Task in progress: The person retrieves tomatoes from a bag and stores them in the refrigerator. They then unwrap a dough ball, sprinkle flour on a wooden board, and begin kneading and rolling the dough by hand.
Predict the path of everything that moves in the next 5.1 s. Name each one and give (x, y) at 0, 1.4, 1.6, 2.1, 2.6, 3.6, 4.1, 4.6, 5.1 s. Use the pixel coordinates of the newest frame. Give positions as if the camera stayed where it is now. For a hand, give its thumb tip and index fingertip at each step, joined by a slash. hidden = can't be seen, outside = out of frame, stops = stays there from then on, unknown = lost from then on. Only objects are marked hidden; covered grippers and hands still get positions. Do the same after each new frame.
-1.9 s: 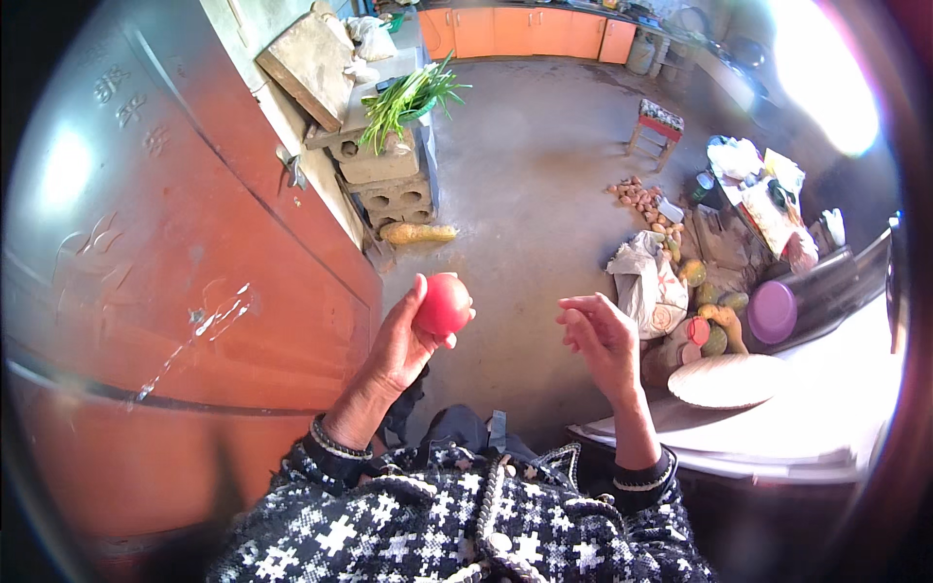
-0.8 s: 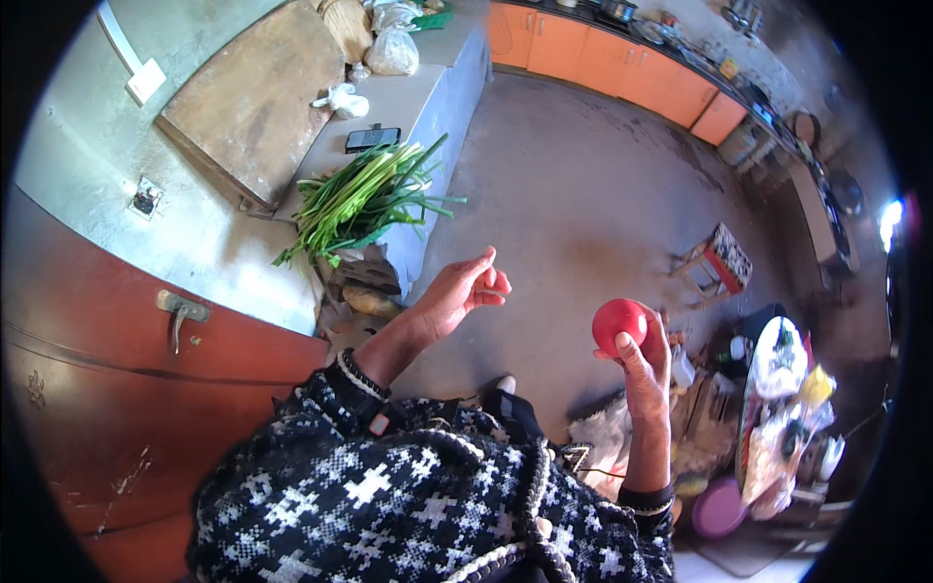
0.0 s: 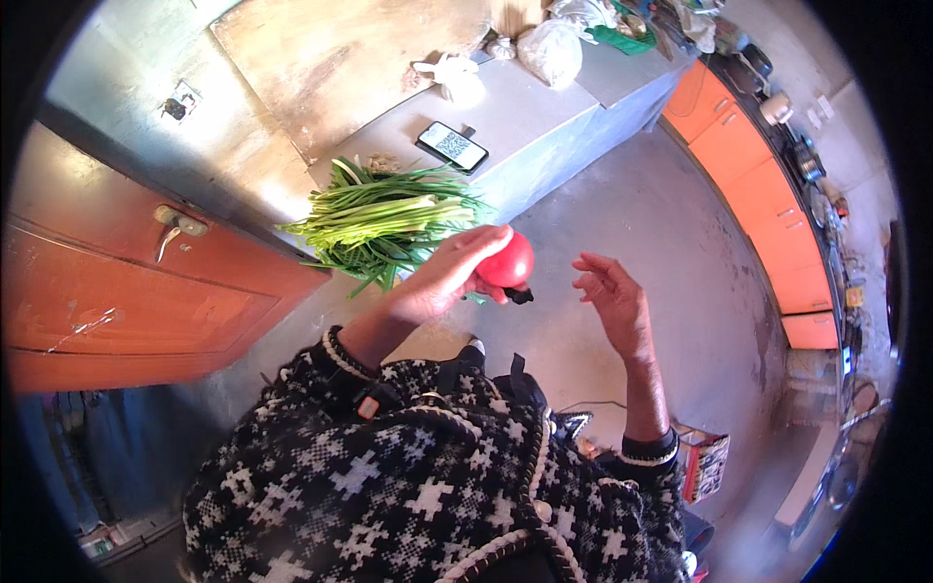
red tomato: (504, 259) (454, 191) (446, 164) (460, 145) (459, 133) (455, 106) stops
thin translucent plastic bag: (453, 79) (443, 93) (457, 82) (486, 63) (493, 51) (516, 56) (522, 70) (521, 76) (525, 81)
dough ball: hidden (445, 109) (457, 98) (488, 84) (503, 76) (514, 78) (514, 91) (510, 91) (507, 87)
left hand: (500, 228)/(515, 239) (451, 169)/(448, 178) (447, 144)/(440, 154) (470, 137)/(449, 132) (484, 55)/(479, 59) (503, 67)/(496, 59) (506, 72)/(502, 62) (498, 78)/(495, 70) (498, 82)/(500, 74)
right hand: (582, 275)/(581, 254) (442, 106)/(446, 85) (462, 87)/(462, 83) (495, 69)/(488, 65) (503, 68)/(499, 57) (520, 57)/(518, 44) (515, 67)/(516, 72) (514, 74)/(517, 77) (507, 77)/(512, 83)

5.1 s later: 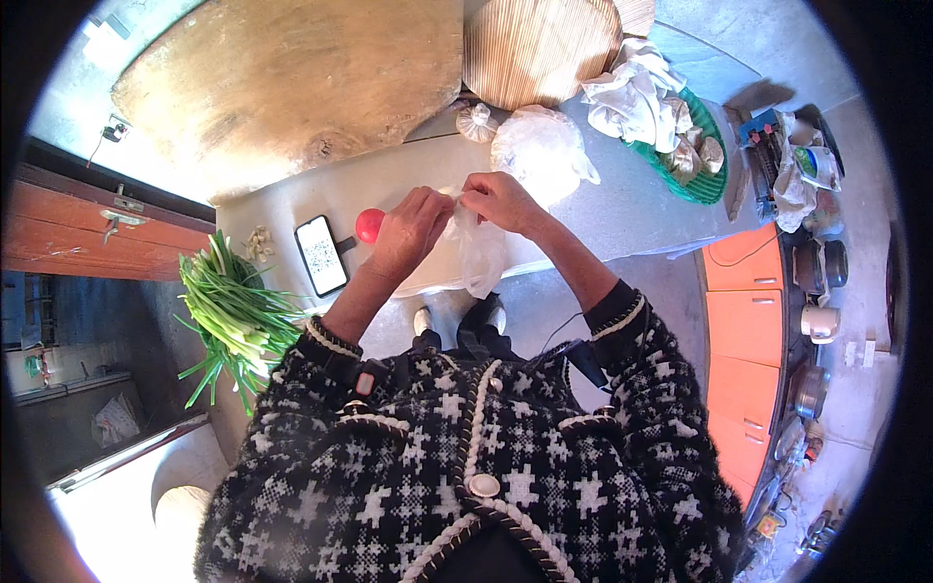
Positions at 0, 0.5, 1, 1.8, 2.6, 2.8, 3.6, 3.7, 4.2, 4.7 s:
thin translucent plastic bag: (469, 238) (443, 214) (461, 144) (423, 164) (454, 177) (457, 177) (407, 249) (412, 251) (418, 250) (453, 234)
dough ball: (447, 229) (444, 223) (469, 199) (453, 216) (469, 207) (471, 206) hidden hidden hidden hidden
left hand: (441, 211)/(446, 201) (396, 182)/(397, 181) (470, 191)/(464, 167) (344, 106)/(374, 92) (349, 119)/(355, 96) (362, 137)/(374, 101) (371, 147)/(371, 125) (370, 150)/(374, 125) (395, 267)/(388, 230) (381, 209)/(394, 202)
right hand: (463, 199)/(469, 205) (462, 194)/(464, 189) (485, 138)/(492, 149) (461, 222)/(461, 194) (489, 155)/(476, 153) (497, 142)/(486, 140) (437, 202)/(440, 191) (435, 213)/(438, 199) (466, 204)/(448, 198) (545, 213)/(537, 205)

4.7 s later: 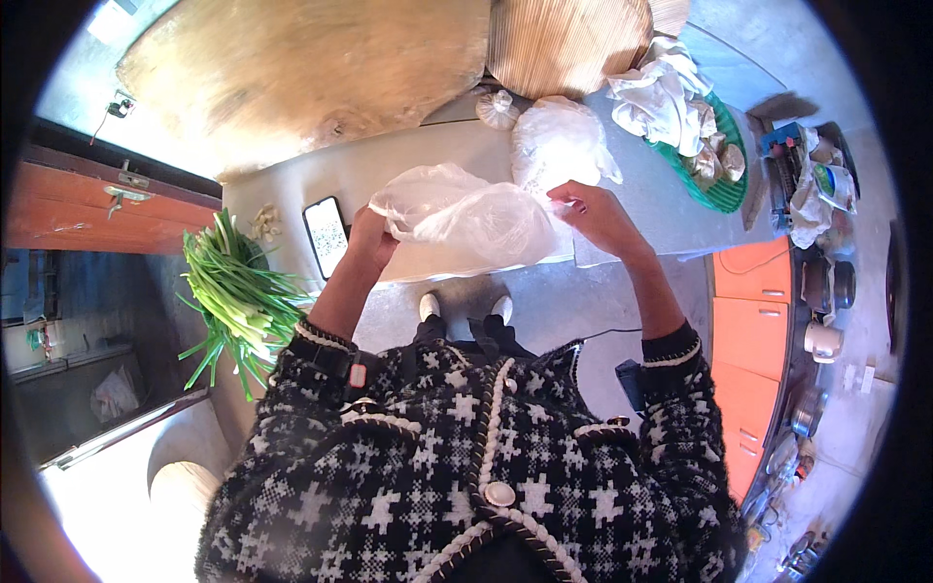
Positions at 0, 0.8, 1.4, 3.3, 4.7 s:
thin translucent plastic bag: (466, 219) (487, 218) (489, 229) (453, 197) (428, 157)
dough ball: hidden hidden (479, 253) (593, 266) (430, 206)
left hand: (395, 190)/(408, 184) (444, 170)/(457, 173) (457, 158)/(482, 158) (384, 150)/(392, 144) (416, 184)/(426, 178)
right hand: (561, 204)/(553, 195) (469, 229)/(464, 221) (479, 225)/(476, 190) (606, 243)/(561, 220) (677, 173)/(655, 169)

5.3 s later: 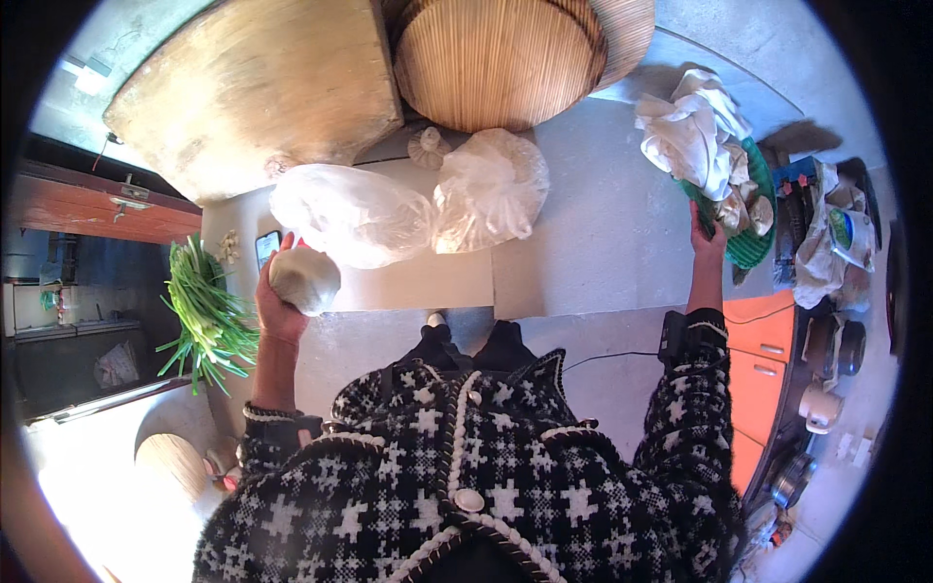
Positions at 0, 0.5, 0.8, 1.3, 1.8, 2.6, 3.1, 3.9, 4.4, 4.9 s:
red tomato: (303, 248) (303, 248) (303, 248) (303, 248) (303, 248) (303, 248) (428, 170) (578, 168) (552, 132) (552, 132)
thin translucent plastic bag: (354, 216) (354, 216) (354, 216) (354, 216) (362, 187) (607, 121) stops
dough ball: (305, 280) (333, 268) (337, 261) (329, 266) (390, 267) (291, 331) (268, 330) (281, 327) (279, 335) (280, 338)
white plastic bag of flour: (490, 189) (490, 189) (500, 181) (655, 161) (626, 147) stops
small round reed tray with dark rim: (499, 58) (499, 58) (499, 58) (499, 58) (499, 58) (499, 58) (499, 58) (499, 58) (499, 58) (463, 48)
left hand: (271, 253)/(296, 240) (299, 251)/(315, 241) (308, 245)/(325, 235) (299, 249)/(315, 238) (365, 238)/(385, 225) (258, 319)/(281, 307) (244, 316)/(258, 306) (255, 318)/(267, 299) (251, 325)/(264, 309) (252, 329)/(264, 316)
right hand: (716, 215)/(705, 202) (475, 211)/(466, 163) (536, 165)/(527, 153) (677, 139)/(687, 112) (441, 214)/(434, 190) (333, 255)/(309, 227) (440, 184)/(443, 158) (584, 182)/(593, 153) (555, 29)/outside (529, 44)/(569, 8)

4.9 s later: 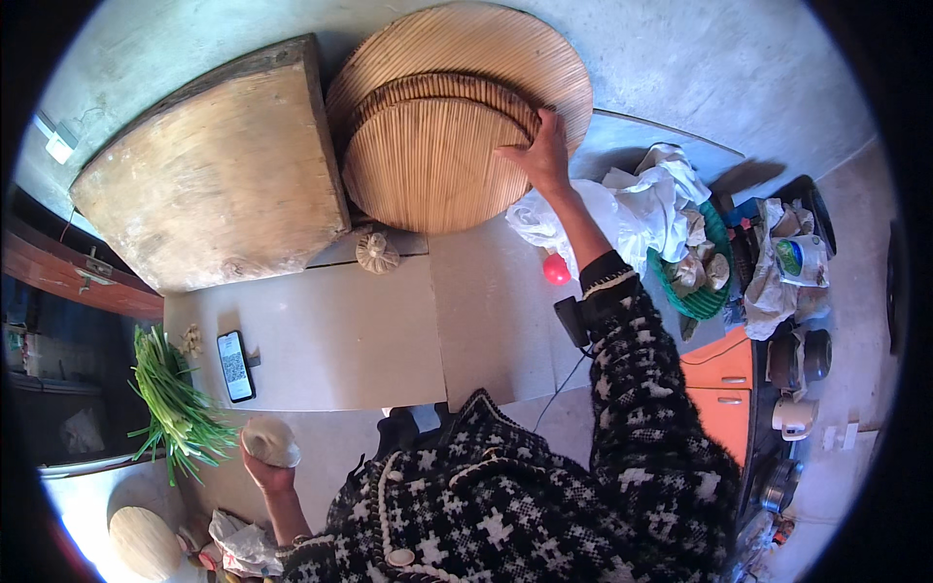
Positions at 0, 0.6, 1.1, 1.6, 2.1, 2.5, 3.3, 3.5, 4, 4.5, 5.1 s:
dough ball: (271, 442) (283, 432) (288, 421) (287, 431) (279, 453) (272, 436) (275, 441) (275, 461) (248, 520) (195, 514) (251, 471)
small round reed tray with dark rim: (442, 156) (510, 145) (605, 150) (615, 87) stops
medium pale round reed tray: (455, 128) (488, 123) (562, 114) (607, 62) stops
small knotted plastic pouch: (378, 252) (378, 252) (378, 252) (378, 252) (401, 238) (542, 189) stops
basket of green onions and celery: (175, 399) (175, 399) (175, 399) (175, 399) (175, 399) (175, 399) (175, 399) (194, 359) (209, 348) (283, 341) (517, 284)
left hand: (242, 433)/(253, 420) (252, 422)/(264, 407) (258, 410)/(272, 394) (258, 421)/(269, 405) (250, 448)/(257, 433) (248, 434)/(254, 417) (243, 423)/(261, 402) (238, 445)/(261, 423) (209, 505)/(231, 496) (156, 482)/(174, 492) (206, 437)/(229, 435)
right hand: (503, 148)/(542, 110) (570, 129)/(593, 88) (656, 123)/(675, 97) (479, 152)/(476, 125) (413, 241)/(416, 240) (390, 267)/(383, 258) (236, 329)/(241, 321) (220, 326)/(232, 310) (231, 326)/(229, 306) (330, 309)/(320, 284) (559, 287)/(553, 272)

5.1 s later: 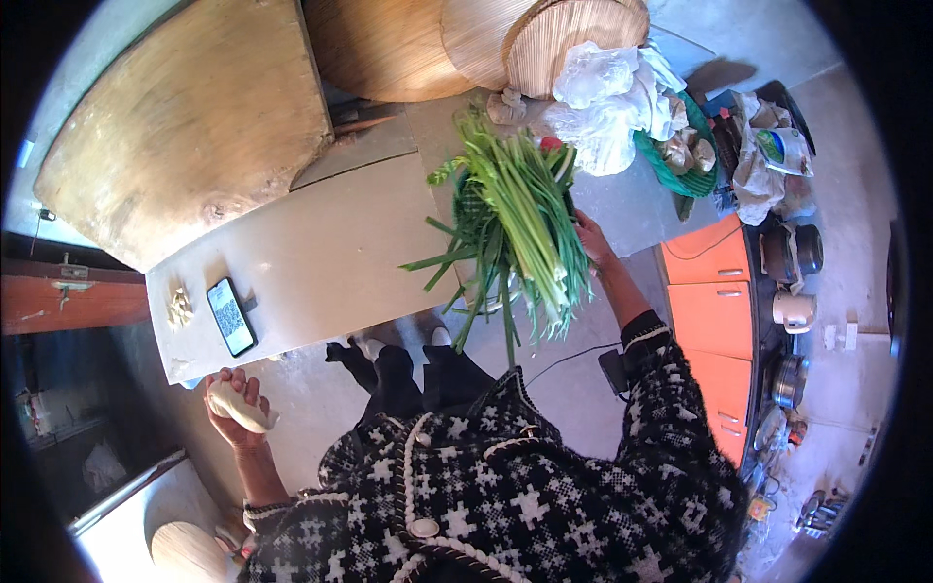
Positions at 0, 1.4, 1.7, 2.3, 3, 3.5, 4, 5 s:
dough ball: (242, 407) (258, 370) (260, 367) (348, 330) (294, 394) (285, 433) (287, 446) (331, 514)
basket of green onions and celery: (518, 219) (619, 156) stops
black smartphone: (230, 316) (256, 303) (271, 305) (386, 255) (663, 94) (693, 118) (684, 158) hidden
left hand: (205, 378)/(222, 375) (227, 358)/(238, 333) (231, 345)/(251, 327) (320, 279)/(357, 262) (249, 361)/(274, 322) (242, 412)/(256, 374) (237, 430)/(257, 395) (283, 504)/(295, 480)
right hand: (563, 221)/(558, 206) (279, 277)/(281, 259) (292, 292)/(295, 280) (372, 285)/(356, 283) (645, 112)/(675, 98) (677, 126)/(705, 131) (676, 172)/(698, 179) (267, 301)/(248, 241)

